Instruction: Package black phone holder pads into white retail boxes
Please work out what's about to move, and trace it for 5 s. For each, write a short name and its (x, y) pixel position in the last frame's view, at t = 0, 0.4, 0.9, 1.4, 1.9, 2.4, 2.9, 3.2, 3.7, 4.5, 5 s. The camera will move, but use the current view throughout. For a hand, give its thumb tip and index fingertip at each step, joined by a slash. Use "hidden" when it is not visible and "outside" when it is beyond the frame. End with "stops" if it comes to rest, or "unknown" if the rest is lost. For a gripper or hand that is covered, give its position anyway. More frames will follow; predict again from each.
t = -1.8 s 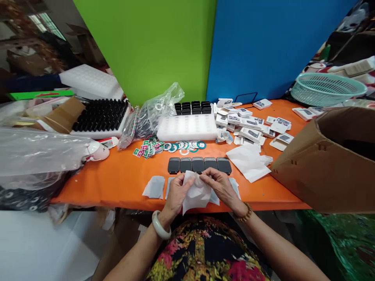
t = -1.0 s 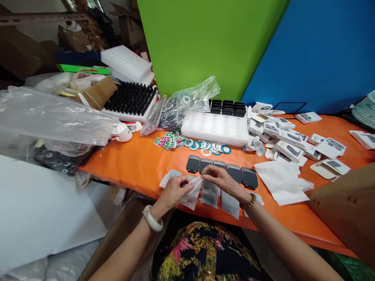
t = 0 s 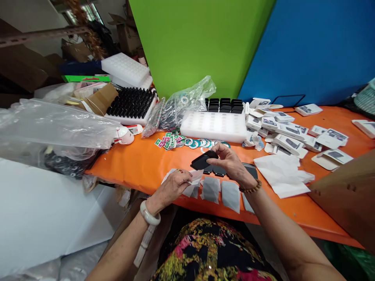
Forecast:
black phone holder pad: (203, 161) (213, 172) (225, 177) (223, 173) (217, 175) (209, 181) (204, 185) (203, 185) (197, 183) (178, 158) (180, 161)
translucent white sleeve: (193, 183) (203, 189) (222, 189) (221, 179) (217, 176) (210, 175) (205, 179) (204, 179) (197, 183) (178, 158) (180, 161)
left hand: (189, 181)/(193, 184) (205, 184)/(207, 188) (219, 183)/(217, 186) (217, 179)/(212, 179) (212, 173)/(208, 175) (199, 164)/(192, 157) (202, 181)/(193, 175) (202, 182)/(190, 168) (198, 178)/(195, 175) (180, 154)/(177, 151) (178, 157)/(177, 155)
right hand: (206, 159)/(213, 155) (213, 174)/(217, 171) (223, 180)/(221, 179) (230, 178)/(229, 165) (230, 167)/(229, 170) (212, 162)/(212, 169) (210, 158)/(206, 162) (208, 173)/(206, 165) (200, 174)/(201, 165) (183, 158)/(184, 151) (183, 159)/(182, 154)

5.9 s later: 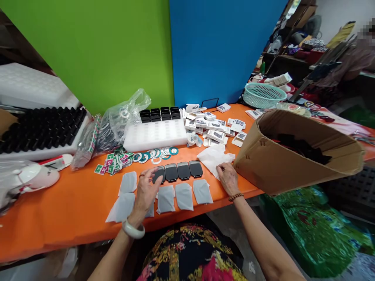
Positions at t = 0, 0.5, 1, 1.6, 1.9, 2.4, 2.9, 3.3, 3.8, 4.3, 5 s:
black phone holder pad: (159, 174) (159, 174) (159, 174) (159, 174) (159, 174) (159, 174) (159, 174) (159, 174) (157, 180) (152, 176) (154, 204)
translucent white sleeve: (217, 162) (219, 164) (223, 171) (202, 180) (193, 190) (172, 200) (161, 209) (145, 217) (142, 217) (148, 212) (153, 204)
left hand: (161, 176)/(159, 169) (196, 185)/(194, 183) (203, 184)/(200, 183) (203, 175)/(198, 179) (192, 184)/(183, 186) (169, 187)/(172, 187) (158, 191)/(163, 198) (149, 206)/(145, 211) (144, 206)/(146, 209) (147, 204)/(149, 205) (153, 200)/(152, 204)
right hand: (219, 166)/(218, 170) (223, 170)/(223, 167) (228, 173)/(227, 176) (203, 193)/(201, 195) (202, 183)/(204, 168) (177, 186)/(180, 188) (170, 189)/(175, 199) (158, 184)/(160, 184) (160, 184)/(156, 173) (151, 174)/(159, 169) (157, 193)/(160, 189)

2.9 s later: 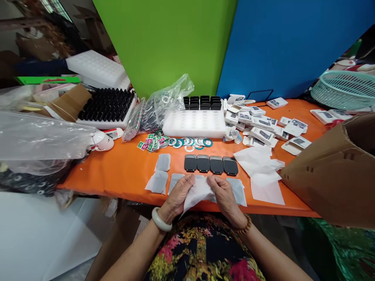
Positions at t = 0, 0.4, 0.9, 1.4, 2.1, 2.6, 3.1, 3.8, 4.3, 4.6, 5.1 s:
black phone holder pad: (190, 163) (190, 163) (189, 165) (192, 160) (196, 186) (197, 179) (192, 185) (178, 163) stops
translucent white sleeve: (197, 192) (182, 194) (179, 193) (183, 191) (196, 185) (196, 175) (192, 179) (178, 163) stops
left hand: (198, 175)/(200, 183) (186, 186)/(182, 190) (180, 185)/(181, 187) (183, 184)/(185, 185) (196, 182)/(194, 185) (182, 173)/(180, 170) (191, 184)/(188, 179) (176, 174)/(169, 172) (179, 177)/(172, 174) (187, 176)/(182, 173) (225, 180)/(218, 177)
right hand: (208, 177)/(210, 188) (195, 169)/(196, 169) (191, 169)/(189, 158) (192, 158)/(199, 154) (200, 177)/(202, 174) (199, 163)/(203, 172) (199, 161)/(204, 152) (179, 157)/(180, 153) (178, 158)/(178, 155) (204, 162)/(203, 158) (268, 183)/(275, 184)

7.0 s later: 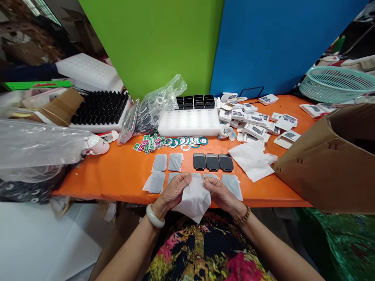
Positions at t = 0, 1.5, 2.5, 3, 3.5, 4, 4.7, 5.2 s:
black phone holder pad: (199, 162) (201, 169) (206, 178) (201, 186) (196, 179) (190, 163) (192, 161) (192, 161)
translucent white sleeve: (194, 200) (195, 190) (204, 175) (202, 179) (196, 179) (190, 163) (192, 161) (192, 161)
left hand: (193, 175)/(192, 184) (194, 183)/(195, 184) (192, 165)/(194, 162) (202, 185)/(200, 180) (194, 173)/(187, 169) (186, 175)/(180, 172) (199, 175)/(195, 172) (212, 176)/(206, 173)
right hand: (205, 183)/(210, 191) (201, 168)/(208, 163) (207, 163)/(209, 173) (204, 159)/(205, 162) (196, 170)/(194, 164) (192, 156)/(190, 153) (251, 164)/(247, 164) (264, 167)/(261, 171)

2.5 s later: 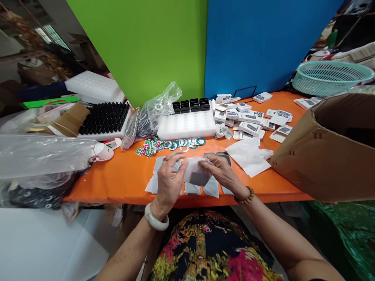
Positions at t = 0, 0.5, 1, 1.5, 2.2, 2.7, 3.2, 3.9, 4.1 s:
black phone holder pad: (200, 174) (197, 182) (193, 177) (189, 163) stops
translucent white sleeve: (197, 171) (197, 176) (193, 177) (189, 163) stops
translucent white sleeve: hidden hidden hidden (249, 156) (249, 156) (252, 157) (227, 177) (210, 184) (209, 182)
left hand: (186, 163)/(187, 160) (198, 181)/(196, 177) (191, 171)/(185, 168) (185, 174)/(179, 172) (196, 173)/(193, 171) (208, 173)/(203, 171) (223, 163)/(227, 170) (206, 170)/(207, 178) (204, 171)/(199, 176)
right hand: (200, 160)/(203, 170) (198, 157)/(200, 160) (192, 168)/(191, 163) (190, 157)/(189, 154) (245, 160)/(242, 161) (260, 162)/(257, 166) (237, 187)/(235, 193) (213, 168)/(217, 176) (216, 170)/(218, 177)

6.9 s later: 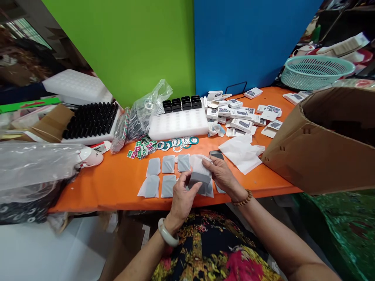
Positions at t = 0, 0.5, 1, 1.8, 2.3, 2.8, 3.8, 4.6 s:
black phone holder pad: (200, 180) (196, 180) (200, 162) stops
translucent white sleeve: (200, 173) (197, 180) (200, 162) stops
translucent white sleeve: hidden (241, 154) (241, 154) (241, 154) (245, 152) (235, 178) (212, 181) (206, 183)
left hand: (201, 182)/(196, 174) (198, 176)/(196, 173) (189, 175)/(183, 173) (198, 175)/(193, 173) (208, 175)/(202, 174) (221, 166)/(222, 171) (208, 172)/(206, 178) (205, 181)/(204, 185)
right hand: (202, 160)/(204, 167) (197, 174)/(192, 168) (199, 154)/(196, 152) (243, 159)/(241, 160) (253, 157)/(253, 162) (235, 188)/(234, 193) (216, 171)/(217, 177) (216, 170)/(216, 169)

